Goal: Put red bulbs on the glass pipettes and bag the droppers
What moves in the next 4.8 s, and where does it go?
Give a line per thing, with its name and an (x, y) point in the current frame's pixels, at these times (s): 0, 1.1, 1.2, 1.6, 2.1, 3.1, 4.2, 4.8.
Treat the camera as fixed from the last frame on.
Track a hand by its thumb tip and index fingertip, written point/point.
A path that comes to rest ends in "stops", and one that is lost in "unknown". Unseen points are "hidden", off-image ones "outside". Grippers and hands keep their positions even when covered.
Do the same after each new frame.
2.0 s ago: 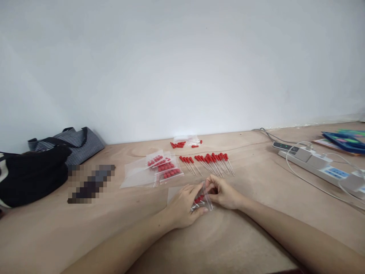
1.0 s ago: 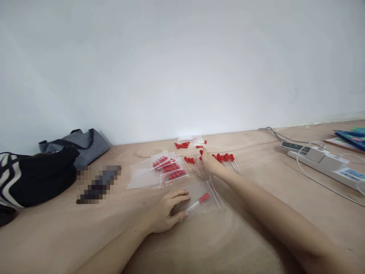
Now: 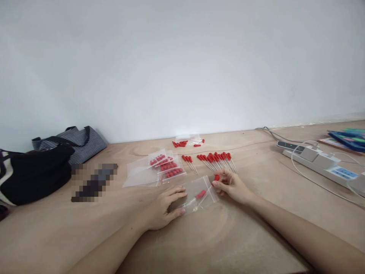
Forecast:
glass dropper with red bulb: (211, 185) (197, 200) (197, 200) (195, 201) (195, 201) (195, 201) hidden hidden
glass dropper with red bulb: (193, 164) (193, 164) (193, 164) (193, 164) (193, 160) (216, 173) (195, 191) (193, 196)
left hand: (184, 212)/(189, 196) (185, 215)/(190, 196) (184, 215)/(190, 196) (183, 213)/(188, 195) (181, 213)/(187, 197) (182, 211)/(187, 193) (183, 212)/(186, 188) (183, 212)/(187, 192)
right hand: (213, 182)/(216, 178) (206, 198)/(205, 199) (205, 197)/(205, 199) (203, 168)/(203, 169) (191, 158)/(192, 151) (222, 165)/(224, 163) (203, 184)/(200, 185) (200, 166)/(201, 166)

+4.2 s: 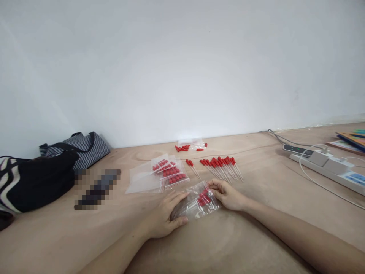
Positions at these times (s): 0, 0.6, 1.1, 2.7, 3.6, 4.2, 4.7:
glass dropper with red bulb: (194, 168) (194, 168) (194, 164) (199, 198) (196, 200) (196, 200) hidden
glass dropper with red bulb: (191, 167) (191, 167) (191, 167) (191, 167) (201, 157) (218, 179) (199, 192)
right hand: (207, 190)/(204, 192) (204, 171)/(205, 171) (191, 164)/(191, 158) (201, 193)/(204, 195) (200, 159)/(200, 149) (220, 174)/(226, 171) (205, 189)/(204, 187)

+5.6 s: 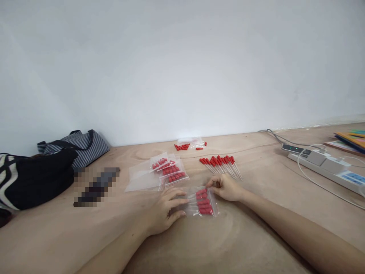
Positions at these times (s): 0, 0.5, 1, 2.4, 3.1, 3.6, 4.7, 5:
clear zip bag: (197, 202) (211, 189) (200, 183) (201, 180) (200, 179) (201, 179) (199, 177) (198, 178)
left hand: (184, 211)/(191, 203) (206, 222)/(206, 207) (195, 194)/(196, 199) (194, 191)/(194, 193) (193, 191)/(194, 192) (191, 191)/(193, 193) (197, 189)/(199, 189) (193, 189)/(192, 193)
right hand: (211, 189)/(208, 191) (227, 205)/(220, 194) (202, 192)/(206, 187) (216, 188)/(215, 188) (213, 187)/(213, 189) (211, 188)/(208, 188) (205, 188)/(202, 187) (213, 182)/(215, 187)

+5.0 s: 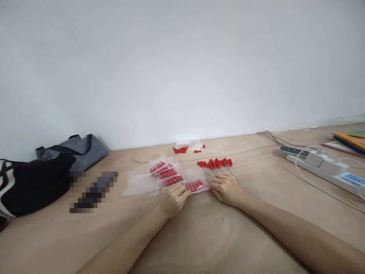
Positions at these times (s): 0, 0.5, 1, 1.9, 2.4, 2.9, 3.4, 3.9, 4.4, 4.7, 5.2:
clear zip bag: (195, 181) (192, 175) (187, 168) stops
clear zip bag: hidden (141, 183) (142, 183) (183, 225) (197, 208) (196, 208) (196, 206) (196, 203) (193, 203) (194, 204) (198, 200)
glass dropper with red bulb: hidden hidden hidden (214, 162) (225, 180) (224, 182) (223, 184) (209, 198) (200, 204) (198, 205) (198, 200)
left hand: (190, 192)/(190, 196) (206, 193)/(203, 186) (162, 189)/(163, 186) (181, 244)/(187, 237) (206, 229)/(203, 196) (205, 226)/(202, 196) (205, 226)/(201, 196) (199, 216)/(198, 197) (199, 214)/(200, 196) (202, 215)/(203, 198) (188, 214)/(194, 200)
right hand: (211, 185)/(213, 190) (219, 176)/(219, 179) (214, 176)/(214, 176) (217, 166)/(216, 165) (221, 186)/(225, 165) (221, 178)/(225, 169) (219, 179)/(224, 172) (215, 196)/(216, 189) (211, 201)/(209, 199) (206, 202)/(206, 202) (209, 188)/(211, 189)

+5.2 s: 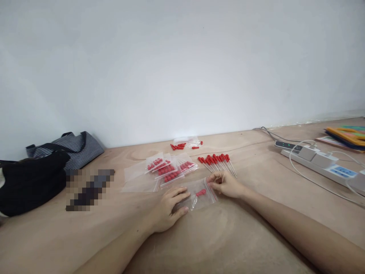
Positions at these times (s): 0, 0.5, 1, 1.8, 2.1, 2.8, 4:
glass dropper with red bulb: (204, 164) (201, 165) (227, 165) (205, 192) (201, 196) (195, 197) (194, 195)
glass dropper with red bulb: hidden hidden (206, 165) (206, 165) (206, 165) (206, 165) (220, 172)
right hand: (207, 184)/(208, 184) (201, 163)/(199, 163) (228, 160)/(230, 152) (209, 195)/(206, 193) (208, 201)/(202, 200) (205, 193)/(210, 197) (228, 159)/(230, 162)

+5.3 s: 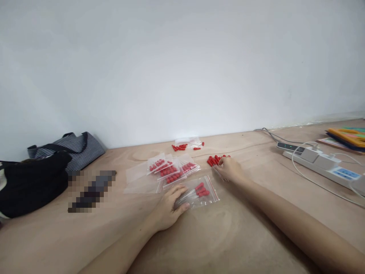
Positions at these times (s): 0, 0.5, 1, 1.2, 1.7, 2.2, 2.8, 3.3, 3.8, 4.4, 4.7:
glass dropper with red bulb: (222, 163) (222, 157) (218, 182) (216, 185) (202, 196) (197, 197) stops
glass dropper with red bulb: hidden hidden hidden hidden hidden hidden hidden hidden (227, 164) (223, 176) (218, 178)
right hand: (217, 167)/(220, 171) (219, 161)/(220, 162) (218, 177)/(219, 171) (215, 185)/(219, 182) (213, 196)/(210, 192) (207, 199)/(209, 194) (206, 196)/(211, 190) (211, 178)/(213, 179) (219, 163)/(223, 166) (219, 173)/(228, 158) (216, 173)/(222, 167)

